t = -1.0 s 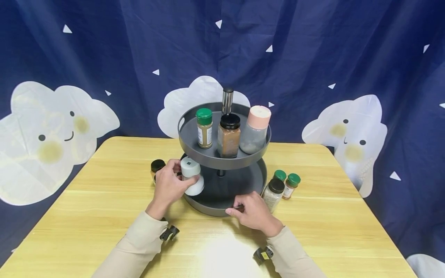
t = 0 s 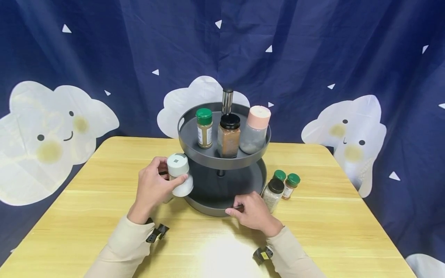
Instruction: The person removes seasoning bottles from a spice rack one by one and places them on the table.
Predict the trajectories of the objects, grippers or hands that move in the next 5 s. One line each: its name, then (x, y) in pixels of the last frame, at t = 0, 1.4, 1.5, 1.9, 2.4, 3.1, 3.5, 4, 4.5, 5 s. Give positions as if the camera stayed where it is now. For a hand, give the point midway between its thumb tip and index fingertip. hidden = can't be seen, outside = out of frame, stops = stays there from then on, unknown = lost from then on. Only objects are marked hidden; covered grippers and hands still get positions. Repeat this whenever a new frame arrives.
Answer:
white shaker bottle with pale green cap: (180, 175) (151, 170) (148, 170) (139, 168) (135, 170) (139, 176) (141, 180) (144, 184) stops
left hand: (176, 170) (144, 164) (141, 164) (130, 162) (127, 164) (132, 168) (135, 173) (139, 178) (140, 179) (141, 175)

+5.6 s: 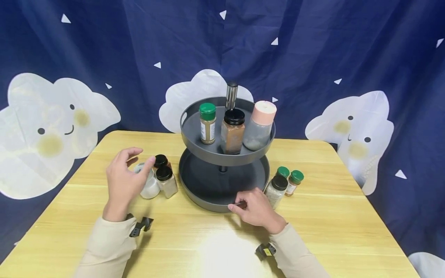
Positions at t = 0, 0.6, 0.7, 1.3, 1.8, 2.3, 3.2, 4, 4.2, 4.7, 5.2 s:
frosted bottle with pink cap: (259, 125) (259, 125) (259, 125) (259, 125) (259, 125) (260, 126) (262, 124) (265, 122) (266, 120) (267, 119) (271, 116)
left hand: (145, 156) (206, 192) (207, 195) (205, 201) stops
right hand: (233, 210) (232, 206) (233, 204) (265, 170) (275, 129) (263, 123) (266, 122) (270, 120) (270, 118) (270, 116) (275, 113)

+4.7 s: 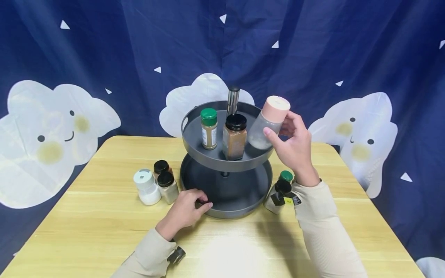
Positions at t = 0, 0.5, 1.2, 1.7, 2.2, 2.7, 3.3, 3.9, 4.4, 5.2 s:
frosted bottle with pink cap: (269, 123) (273, 119) (280, 116) (291, 117) (300, 127) (308, 137) (307, 149) (311, 158) (314, 166) (317, 176)
right hand: (273, 120) (277, 117) (285, 114) (295, 115) (304, 126) (313, 136) (314, 146) (317, 153) (318, 164) (321, 172)

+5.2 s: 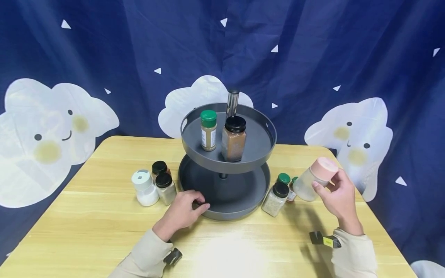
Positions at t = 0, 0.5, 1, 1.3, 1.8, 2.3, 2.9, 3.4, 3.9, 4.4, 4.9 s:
frosted bottle with pink cap: (314, 179) (315, 183) (310, 191) (307, 194) (302, 197) (300, 200) (298, 203) (299, 203) (299, 203) stops
right hand: (318, 175) (318, 180) (313, 187) (310, 191) (305, 197) (303, 202) (301, 203) (300, 203) (303, 199) (311, 186) (290, 186)

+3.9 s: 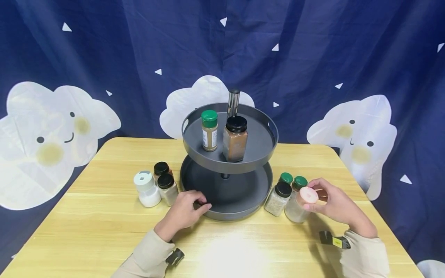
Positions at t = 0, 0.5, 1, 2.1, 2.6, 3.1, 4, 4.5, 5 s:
left hand: (206, 207) (207, 207) (208, 207) (194, 167) (196, 138) (204, 129) (208, 130) stops
right hand: (306, 199) (314, 186) (293, 186) (267, 184) (268, 158) (262, 159) stops

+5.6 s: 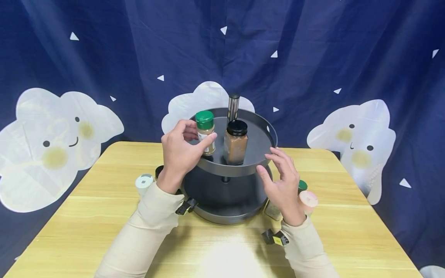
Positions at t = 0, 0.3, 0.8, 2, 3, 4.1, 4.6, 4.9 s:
green-capped spice jar with white label: (206, 133) (204, 133) (199, 132) (183, 134) (167, 145) (159, 167) (154, 176) (149, 180)
left hand: (204, 130) (202, 129) (198, 129) (181, 131) (164, 141) (154, 162) (150, 169) (147, 174)

